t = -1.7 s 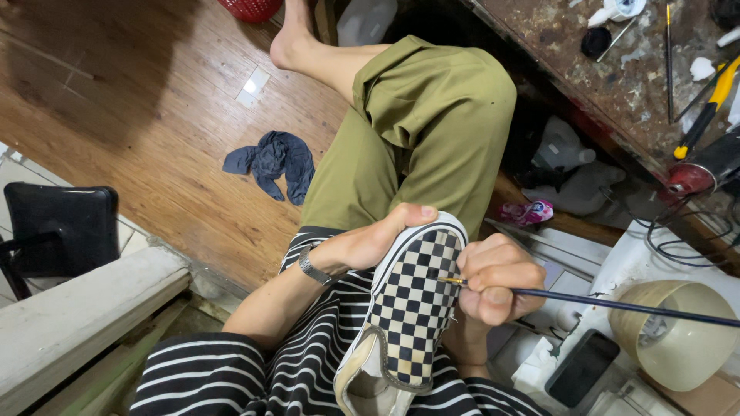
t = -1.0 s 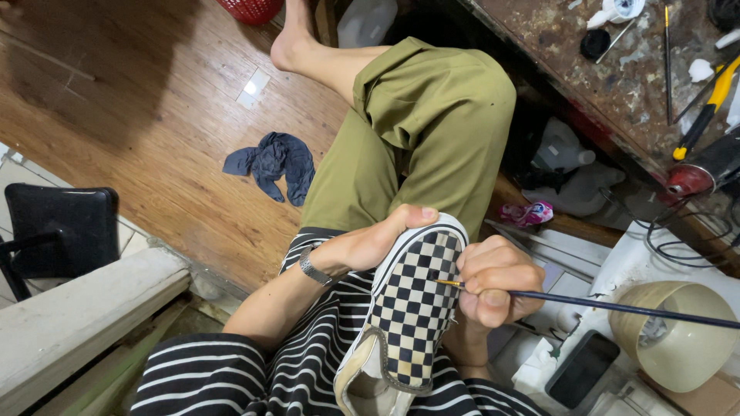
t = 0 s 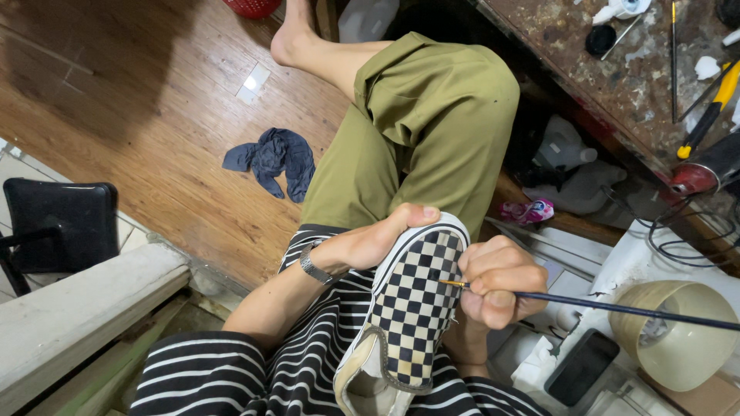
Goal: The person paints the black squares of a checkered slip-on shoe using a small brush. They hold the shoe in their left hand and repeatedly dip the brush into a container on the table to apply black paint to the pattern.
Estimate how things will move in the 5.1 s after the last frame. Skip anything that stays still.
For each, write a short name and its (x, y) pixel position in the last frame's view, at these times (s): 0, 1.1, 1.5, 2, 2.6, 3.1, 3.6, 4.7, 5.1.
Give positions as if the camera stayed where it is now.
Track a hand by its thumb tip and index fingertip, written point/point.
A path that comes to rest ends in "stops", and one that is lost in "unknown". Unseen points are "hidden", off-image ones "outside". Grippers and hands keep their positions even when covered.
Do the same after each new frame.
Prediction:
checkered slip-on shoe: (405, 318) (405, 320) (406, 319) (412, 315) (422, 300) (421, 303) (414, 311) (412, 324) (411, 323)
thin dark-handled paintbrush: (591, 304) (589, 308) (595, 307) (693, 169) (709, 52) (701, 72) (583, 326) (570, 356) (567, 354)
left hand: (448, 201)/(448, 246) (447, 205)/(450, 250) (447, 202)/(449, 246) (481, 211)/(489, 280) (488, 194)/(486, 263) (496, 203)/(496, 271) (434, 210)/(448, 257) (443, 221)/(457, 262) (442, 220)/(458, 263)
right hand: (497, 300)/(478, 296) (493, 303)/(475, 296) (499, 302)/(478, 293) (684, 166)/(638, 173) (667, 51)/(641, 52) (674, 66)/(656, 61) (539, 315)/(515, 299) (508, 330)/(491, 317) (507, 330)/(487, 316)

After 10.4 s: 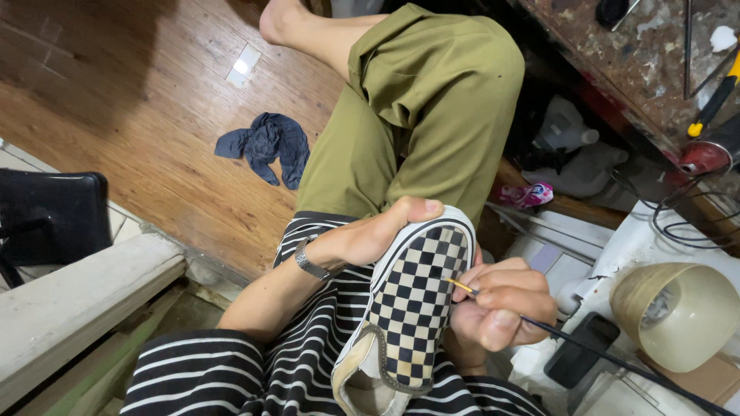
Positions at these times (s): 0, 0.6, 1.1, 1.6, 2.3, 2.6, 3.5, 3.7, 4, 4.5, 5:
thin dark-handled paintbrush: (580, 343) (581, 343) (583, 345) (583, 344) (583, 343) (584, 344) (599, 277) (600, 279) (602, 285) stops
right hand: (516, 321)/(491, 306) (514, 319)/(491, 309) (514, 323)/(490, 308) (515, 321)/(491, 310) (508, 314)/(486, 309) (512, 320)/(489, 309) (519, 284)/(487, 280) stops

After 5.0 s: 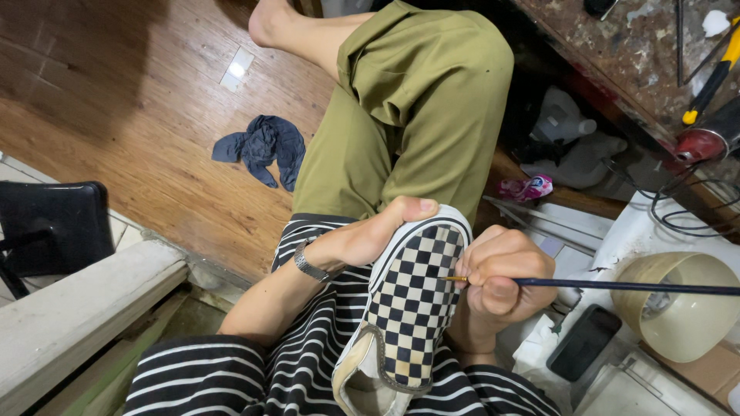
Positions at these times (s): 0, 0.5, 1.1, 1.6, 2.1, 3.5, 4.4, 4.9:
checkered slip-on shoe: (405, 314) (405, 315) (405, 315) (405, 316) (405, 316) (403, 262) (343, 69) (315, 82)
thin dark-handled paintbrush: (592, 284) (593, 291) (592, 306) (591, 311) (592, 314) (667, 250) hidden hidden
left hand: (434, 207)/(436, 244) (434, 206)/(431, 241) (435, 208)/(428, 237) (445, 197)/(444, 245) (442, 198)/(444, 244) (388, 145)/(447, 194) (167, 153)/outside (186, 187)/outside
right hand: (502, 283)/(476, 281) (505, 286)/(479, 280) (503, 295)/(480, 286) (504, 298)/(478, 290) (504, 299)/(478, 291) (664, 249)/(617, 248) unknown

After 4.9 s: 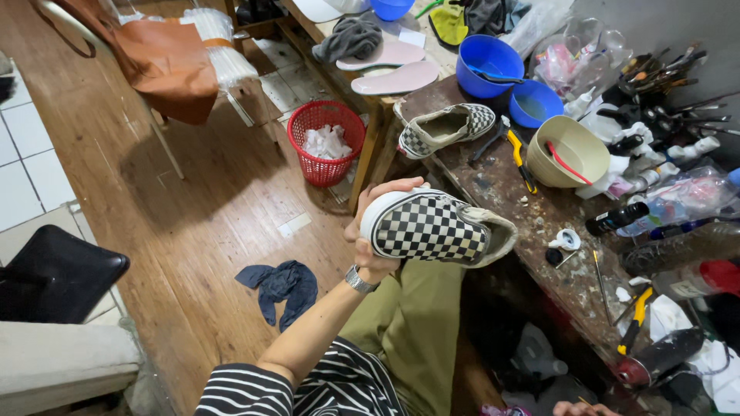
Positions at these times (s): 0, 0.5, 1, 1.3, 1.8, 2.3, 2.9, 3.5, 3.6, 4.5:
checkered slip-on shoe: (437, 229) (439, 264) (432, 299) (442, 311) (439, 361) (442, 353) (442, 350) (414, 384) (414, 388) (423, 410)
thin dark-handled paintbrush: hidden outside outside outside (623, 344) (616, 267) (600, 263) (581, 350) (560, 372) (560, 409)
left hand: (358, 249)/(397, 187) (371, 215)/(451, 216) (415, 220)/(470, 251) (439, 231)/(486, 272) (450, 277)/(494, 327) (458, 280)/(482, 330) (463, 277)/(480, 328) (441, 311)/(464, 369) (441, 316)/(465, 374) (450, 335)/(464, 381)

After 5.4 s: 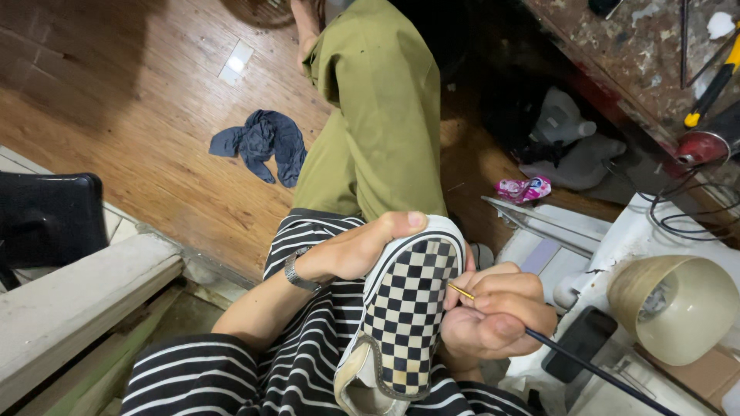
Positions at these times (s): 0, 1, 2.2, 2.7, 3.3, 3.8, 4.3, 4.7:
left hand: (423, 220)/(444, 268) (435, 219)/(473, 271) stops
right hand: (520, 323)/(493, 305) (512, 342)/(488, 325) (507, 340)/(483, 321) (504, 338)/(482, 321) (506, 340)/(482, 322) (502, 339)/(482, 328) (505, 337)/(482, 321) (506, 332)/(487, 318)

